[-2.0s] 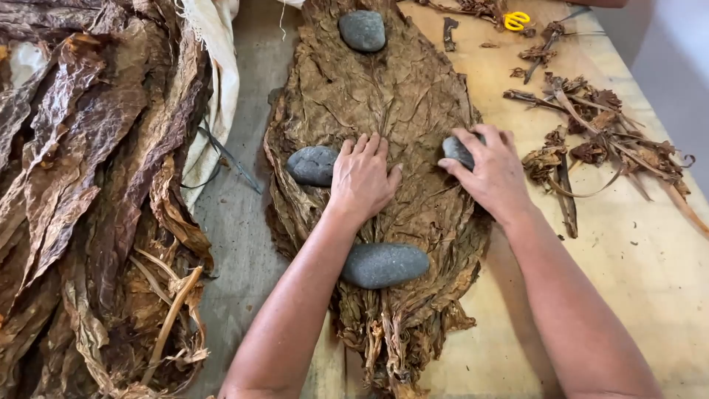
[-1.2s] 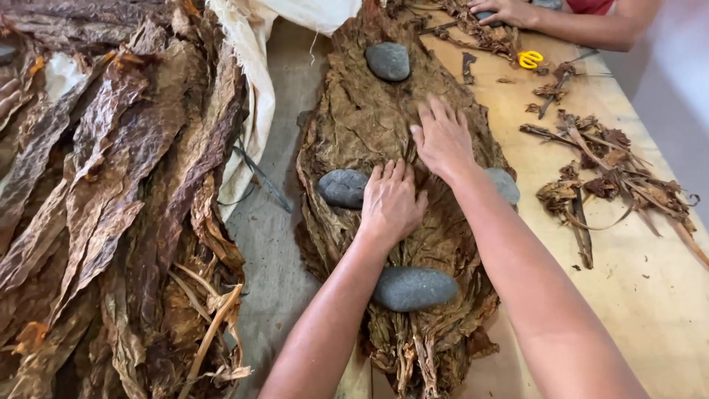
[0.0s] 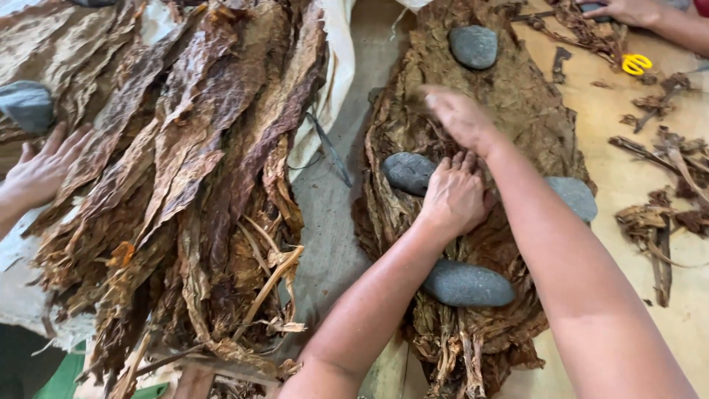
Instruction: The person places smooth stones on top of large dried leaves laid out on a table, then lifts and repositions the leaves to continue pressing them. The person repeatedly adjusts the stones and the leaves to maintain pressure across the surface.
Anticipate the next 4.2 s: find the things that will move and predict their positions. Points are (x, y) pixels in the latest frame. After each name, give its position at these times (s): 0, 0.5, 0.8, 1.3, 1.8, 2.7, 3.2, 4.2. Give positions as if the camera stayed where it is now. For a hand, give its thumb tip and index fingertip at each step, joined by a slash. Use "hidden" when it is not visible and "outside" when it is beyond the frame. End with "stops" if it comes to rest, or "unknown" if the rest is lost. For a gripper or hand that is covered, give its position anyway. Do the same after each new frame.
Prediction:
left hand: (491, 197)/(477, 168) (494, 193)/(478, 172) (499, 192)/(479, 161) (492, 196)/(486, 167) (499, 194)/(491, 162) unknown
right hand: (426, 100)/(419, 91) (428, 121)/(432, 96) (469, 93)/(463, 73) (506, 215)/(506, 187) outside/(454, 379) outside/(440, 362) outside/(457, 393) (492, 211)/(503, 175)

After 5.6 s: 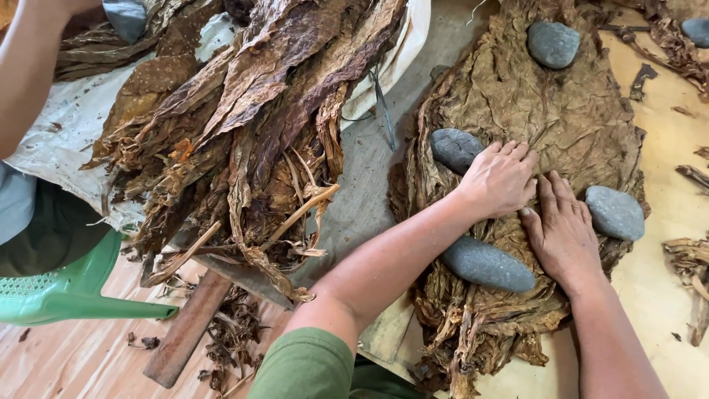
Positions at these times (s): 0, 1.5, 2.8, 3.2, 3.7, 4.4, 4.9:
left hand: (538, 178)/(531, 156) (537, 177)/(532, 156) (537, 178)/(532, 152) (537, 178)/(533, 154) (581, 136)/(569, 92) outside (260, 121)/(225, 51)

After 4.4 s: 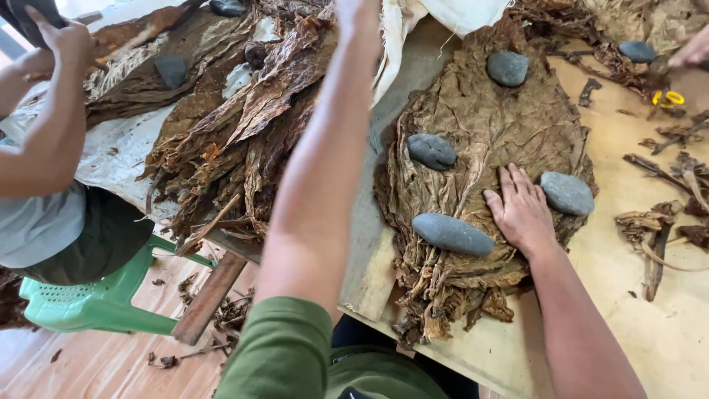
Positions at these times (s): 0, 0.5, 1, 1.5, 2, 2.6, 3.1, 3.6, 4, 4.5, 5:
dark brown wrinkled dried leaf: hidden hidden hidden hidden hidden hidden (269, 115) (268, 107) (282, 94) (277, 95) (260, 142)
left hand: outside/(363, 9) (266, 130)/(242, 84) (214, 89)/(213, 94) (262, 45)/(233, 40) (226, 151)/(213, 159) (233, 150)/(199, 156) (223, 147)/(207, 151) (217, 101)/(203, 93) (219, 129)/(209, 130) (212, 138)/(215, 126) (242, 200)/(255, 190)
right hand: (484, 192)/(501, 170) (486, 190)/(501, 165) (484, 189)/(499, 165) (486, 191)/(501, 166) (485, 191)/(500, 167) (486, 191)/(501, 168) (484, 191)/(500, 168) (489, 188)/(503, 165) (505, 172)/(501, 158) outside outside

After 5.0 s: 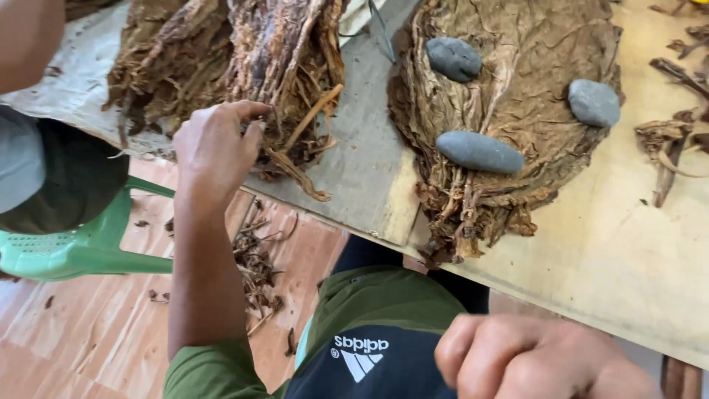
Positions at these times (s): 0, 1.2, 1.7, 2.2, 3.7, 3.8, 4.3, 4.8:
broad tan dried leaf: hidden (351, 35) (376, 26) (375, 48) (539, 42) (546, 54) (521, 90) (595, 10)
dark brown wrinkled dried leaf: (271, 44) outside outside outside stops
left hand: (255, 124)/(267, 110) (148, 71)/(146, 56) (187, 39)/(188, 28) (337, 26)/(295, 5) (568, 31)/(540, 40) (578, 35)/(550, 44) (485, 20)/(472, 39) outside
right hand: (667, 345)/outside (376, 50)/(377, 51) (406, 39)/(406, 44) (357, 25)/(381, 21) (562, 49)/(580, 45) (559, 45)/(567, 45) (600, 66)/(590, 67) outside

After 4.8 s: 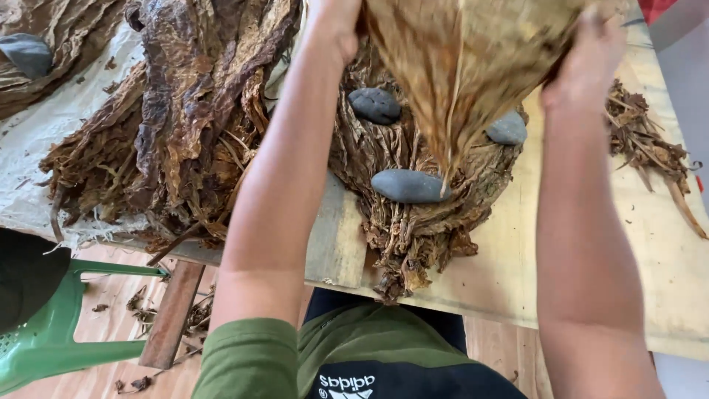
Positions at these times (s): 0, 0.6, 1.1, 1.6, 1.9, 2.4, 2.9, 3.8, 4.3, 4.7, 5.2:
long oval gray stone: (411, 185) (411, 185) (411, 185) (411, 185) (406, 187) (474, 212) (409, 184) (412, 199) stops
dark cracked stone: (374, 105) (374, 105) (374, 105) (374, 105) (374, 105) (374, 105) (374, 105) hidden hidden hidden (358, 101)
broad tan dried leaf: (465, 55) (431, 129) (426, 132) (423, 123) (429, 110) (438, 133) (430, 122) (425, 109) (413, 121) (418, 112) (439, 78)
left hand: (373, 5)/(359, 21) (370, 58)/(354, 83) (395, 129)/(391, 126) (371, 108)/(370, 111) (392, 90)/(393, 97) (416, 116)/(416, 122) (391, 141)/(377, 126) (389, 68)/(381, 77) (360, 88)/(353, 96) (371, 91)/(367, 81) (417, 138)/(420, 129)
right hand: (553, 51)/(559, 47) (512, 117)/(508, 117) (467, 151)/(470, 149) (485, 150)/(487, 142) (433, 190)/(442, 186) (480, 231)/(485, 204) (420, 214)/(424, 172) (471, 69)/(471, 78) (471, 115)/(479, 103) (464, 89)/(471, 78) (370, 123)/(370, 96)

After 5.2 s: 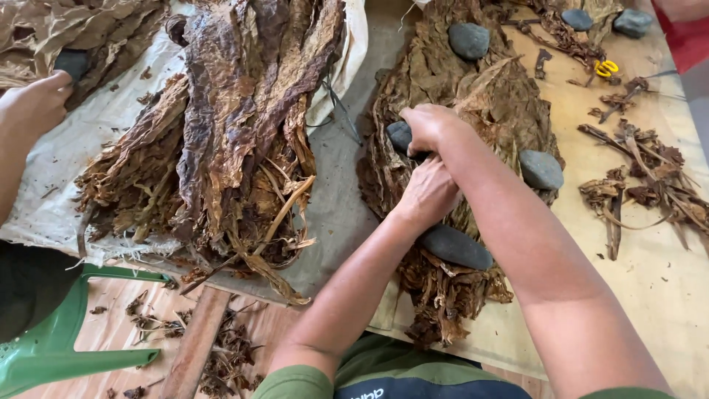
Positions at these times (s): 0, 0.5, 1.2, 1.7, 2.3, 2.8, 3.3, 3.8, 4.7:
flat light gray stone: (541, 170) (541, 170) (541, 170) (541, 170) (541, 170) (540, 166) (540, 162) (594, 158) (514, 174)
dark cracked stone: (402, 136) (419, 85) (426, 104) (398, 127) (419, 135) stops
broad tan dried leaf: (487, 122) (472, 169) (445, 166) (469, 139) (463, 158) (461, 145) (468, 143) (479, 141) (476, 147)
left hand: (458, 178)/(463, 170) (443, 158)/(447, 132) (374, 130)/(376, 133) (379, 137)/(369, 137) (420, 143)/(409, 113) (526, 193)/(519, 166) (518, 199)/(514, 183) (495, 182)/(494, 178) (539, 240)/(529, 234)
right hand: (410, 157)/(411, 131) (425, 117)/(423, 71) (419, 122)/(425, 82) (401, 141)/(405, 110) (503, 139)/(510, 139) (526, 147)/(529, 145) (536, 181)/(550, 150) (589, 168)/(608, 143) (516, 169)/(519, 150)

